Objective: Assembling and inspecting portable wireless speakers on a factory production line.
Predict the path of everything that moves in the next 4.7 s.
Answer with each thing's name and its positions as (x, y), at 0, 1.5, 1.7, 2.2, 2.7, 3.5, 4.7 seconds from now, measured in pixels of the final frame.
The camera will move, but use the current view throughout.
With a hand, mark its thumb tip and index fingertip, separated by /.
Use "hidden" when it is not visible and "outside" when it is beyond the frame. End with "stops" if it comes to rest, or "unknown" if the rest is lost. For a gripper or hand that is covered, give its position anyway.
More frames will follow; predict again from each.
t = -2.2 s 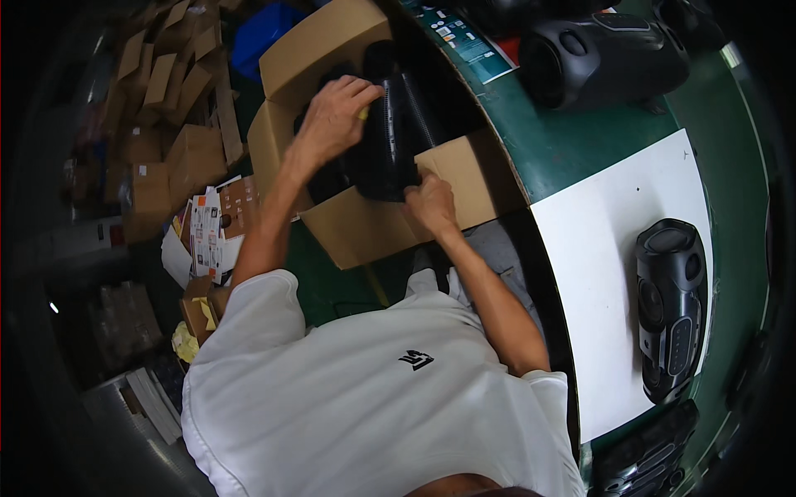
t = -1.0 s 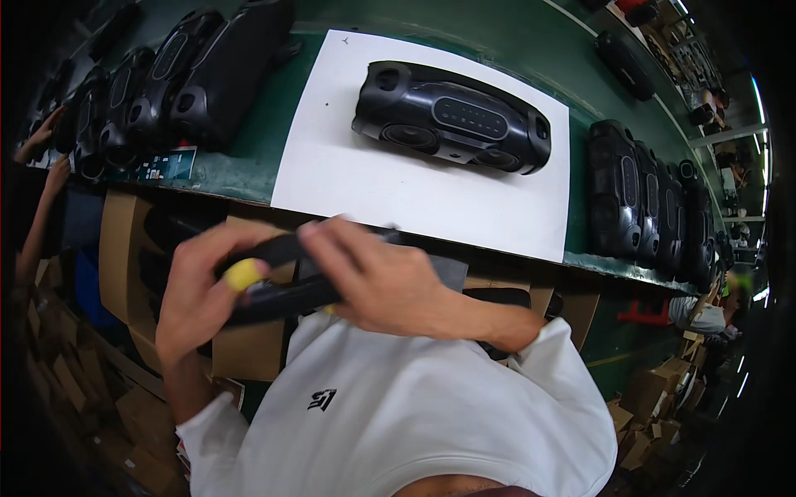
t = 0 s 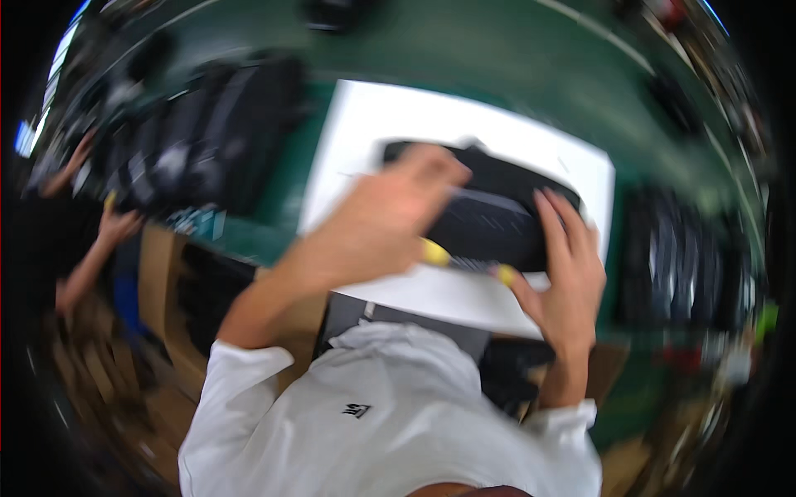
black fabric speaker cover: (483, 217) (520, 203) (520, 213) (503, 196) (489, 193) (516, 184) (515, 192)
black portable speaker: (483, 211) (517, 199) (515, 206) (505, 192) (491, 185) (512, 181) (512, 186)
black speaker body: hidden (166, 141) (171, 134) (120, 174) stops
left hand: (426, 236)/(465, 174) (141, 128)/(142, 128) (120, 145)/(129, 151) (188, 205)/(172, 186) (166, 249)/(162, 239) (139, 187)/(132, 186) (152, 215)/(143, 207)
right hand: (508, 271)/(545, 200) (554, 250)/(575, 190) (544, 237)/(552, 178) (550, 249)/(575, 187) (539, 240)/(563, 183) (562, 243)/(590, 179) (548, 242)/(583, 180)

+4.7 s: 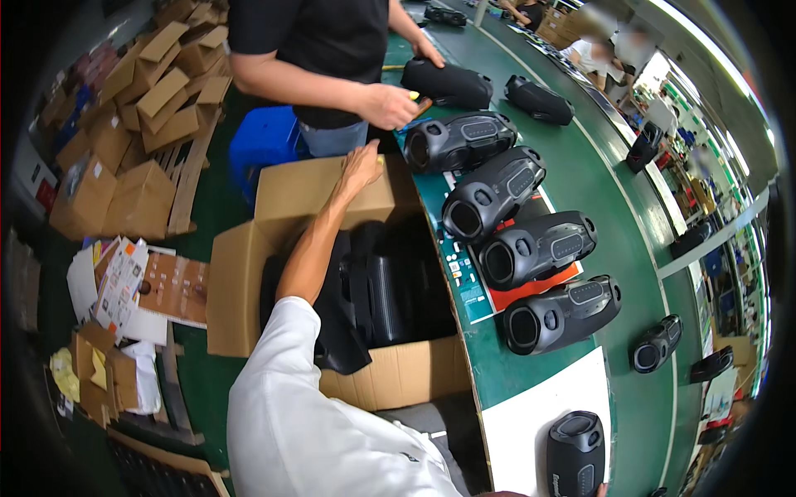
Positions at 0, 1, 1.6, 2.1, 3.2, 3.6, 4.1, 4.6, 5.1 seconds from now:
black portable speaker: (576, 457) (579, 462) (574, 466) (574, 469) (581, 468) (580, 469) (573, 476) (571, 473) (572, 458)
black speaker body: (460, 140) (460, 140) (472, 145) (500, 125) (528, 122) (480, 117) (506, 144) (511, 143) (486, 133)
left hand: (376, 159)/(376, 141) (399, 307)/(405, 292) (454, 157)/(434, 112) (467, 107)/(473, 109) (458, 103)/(471, 96) (446, 127)/(433, 109) (484, 209)/(496, 224) (464, 176)/(481, 176) (484, 278)/(472, 240)
right hand: (566, 496)/(605, 481) (570, 495)/(607, 478) outside/(603, 490) outside/(603, 491) outside/(607, 490) outside/(606, 489) outside outside/(601, 496) (561, 496)/(602, 485)

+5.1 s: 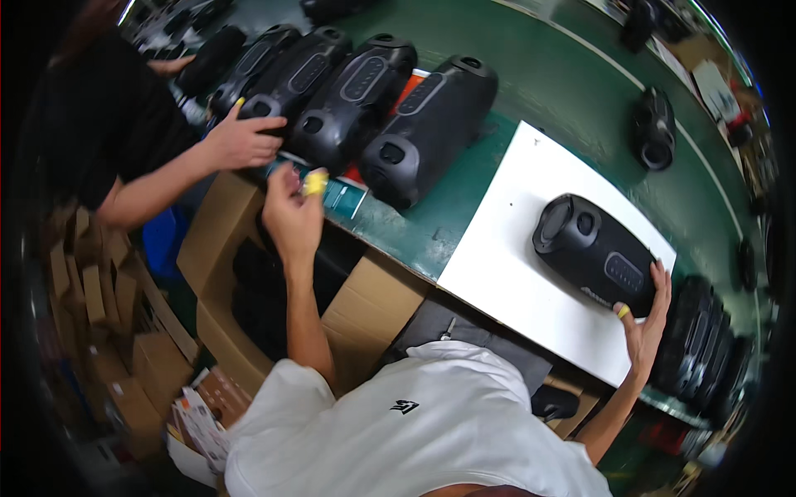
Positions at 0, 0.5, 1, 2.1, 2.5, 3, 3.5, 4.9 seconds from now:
black speaker body: (352, 102) (366, 77) (362, 88) (348, 89) stops
left hand: (326, 173)/(291, 157) (349, 104)/(305, 68) (352, 133)/(304, 94) (434, 197)/(390, 132) (424, 195)/(392, 122) (425, 196)/(379, 125) (439, 229)/(439, 198) (581, 288)/(620, 245)
right hand: (617, 305)/(658, 265) (624, 302)/(659, 262) (627, 308)/(665, 268) (630, 302)/(665, 261) (634, 288)/(665, 250) (636, 233)/(661, 185) (634, 303)/(665, 265) (618, 300)/(633, 257)

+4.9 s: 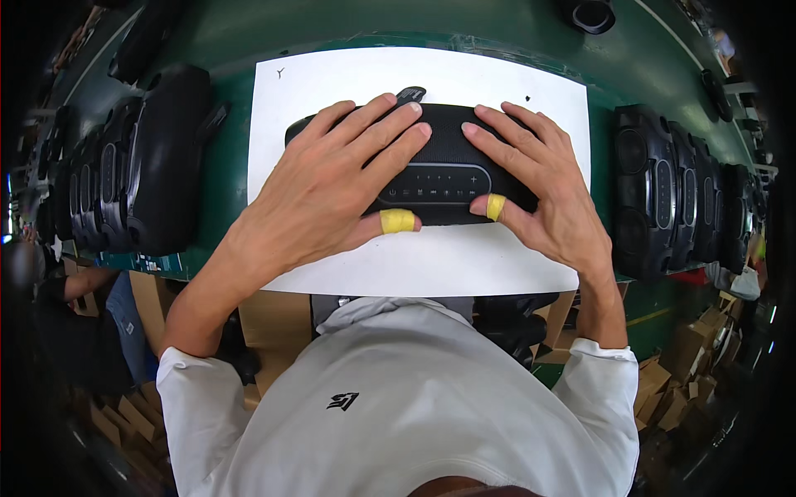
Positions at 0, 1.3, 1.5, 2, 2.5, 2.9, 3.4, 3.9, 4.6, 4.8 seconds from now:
black fabric speaker cover: (420, 162) (433, 158) (437, 153) (451, 141) (434, 164) (420, 158) (438, 156) (449, 160) (422, 149) (425, 150)
black portable speaker: (420, 165) (433, 161) (437, 156) (451, 141) (434, 164) (421, 156) (438, 156) (449, 160) (422, 149) (425, 150)
left hand: (402, 219)/(430, 132) (369, 193)/(401, 126) (361, 219)/(414, 114) (452, 150)/(409, 101) (442, 251)/(434, 222) (400, 183)/(405, 85) (409, 118)/(397, 88) (391, 100)/(388, 88) (377, 91)/(364, 91) (391, 96)/(377, 84)
right hand: (482, 204)/(471, 134) (497, 214)/(485, 142) (497, 207)/(489, 130) (505, 184)/(441, 171) (493, 219)/(486, 107) (458, 156)/(485, 91) (442, 120)/(463, 115) (533, 103)/(532, 133) (469, 119)/(489, 89) (466, 117)/(480, 95)

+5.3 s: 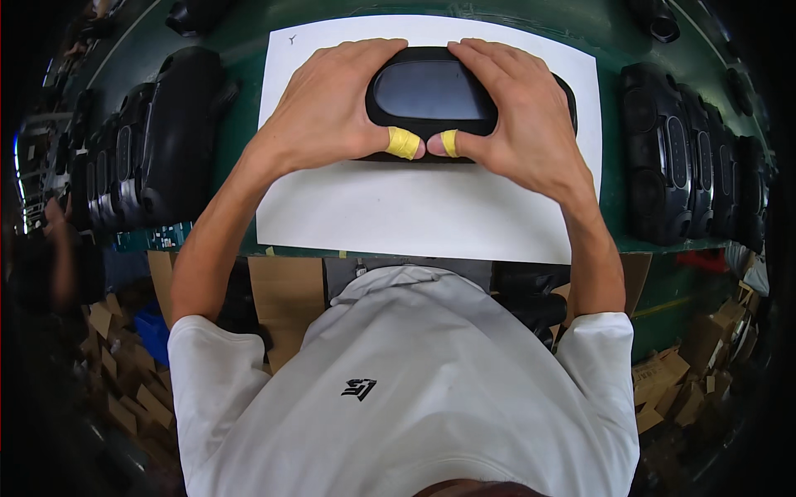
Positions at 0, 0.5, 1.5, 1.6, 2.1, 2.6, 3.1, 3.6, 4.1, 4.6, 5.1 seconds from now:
black fabric speaker cover: (429, 106) (444, 108) (437, 95) (440, 112) (424, 155) (427, 155) (427, 152) (425, 152) (404, 156) (151, 242) (100, 270)
black portable speaker: (429, 103) (444, 108) (437, 95) (440, 112) (424, 152) (427, 152) (427, 150) (425, 149) (404, 156) (151, 242) (100, 270)
left hand: (403, 144)/(401, 44) (395, 144)/(395, 50) (343, 155)/(306, 46) (343, 175)/(333, 68) (324, 207)/(300, 142) (342, 200)/(344, 134) (341, 200)/(349, 154) (352, 195)/(348, 151) (340, 196)/(282, 118) (125, 292)/(108, 250) (87, 294)/(84, 276)
right hand: (444, 139)/(464, 46) (501, 139)/(518, 51) (595, 85)/(547, 70) (567, 102)/(546, 75) (524, 214)/(553, 113) (534, 207)/(555, 113) (521, 211)/(542, 114) (525, 205)/(551, 104) (505, 215)/(550, 106) (271, 272)/(284, 165) (139, 283)/(103, 218)

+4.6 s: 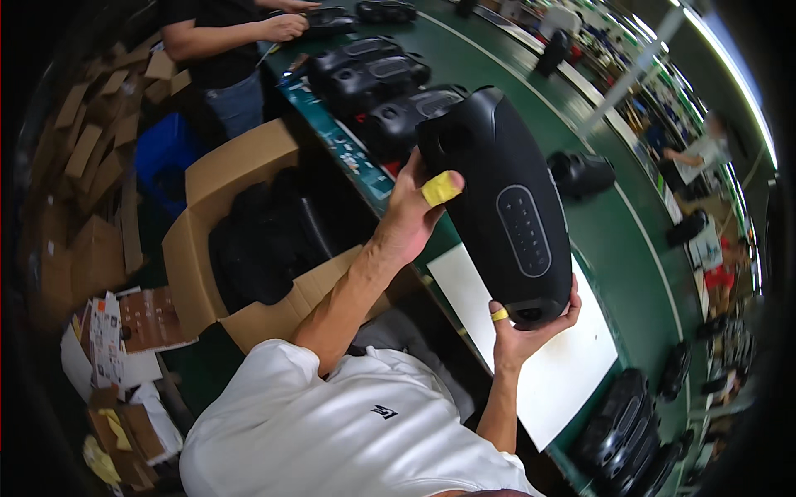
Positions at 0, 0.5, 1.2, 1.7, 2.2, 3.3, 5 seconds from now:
black fabric speaker cover: (504, 209) (349, 93) (275, 71) (234, 68) (259, 20) (269, 44) hidden
black portable speaker: (504, 209) (349, 93) (275, 71) (234, 68) (259, 20) (269, 44) hidden
black speaker body: (675, 369) (675, 369) (675, 369) (675, 369) hidden hidden (685, 390)
left hand: (451, 176)/(453, 142) (297, 63)/(313, 59) (241, 57)/(268, 50) (432, 94)/(453, 97) (233, 35)/(255, 19) (246, 24)/(232, 51) (621, 207)/(629, 217)
right hand: (491, 298)/(577, 284) (359, 152)/(430, 111) (277, 109)/(321, 64) (552, 251)/(570, 236) (685, 345)/(691, 344) (641, 273)/(645, 273) (673, 409)/(673, 420)

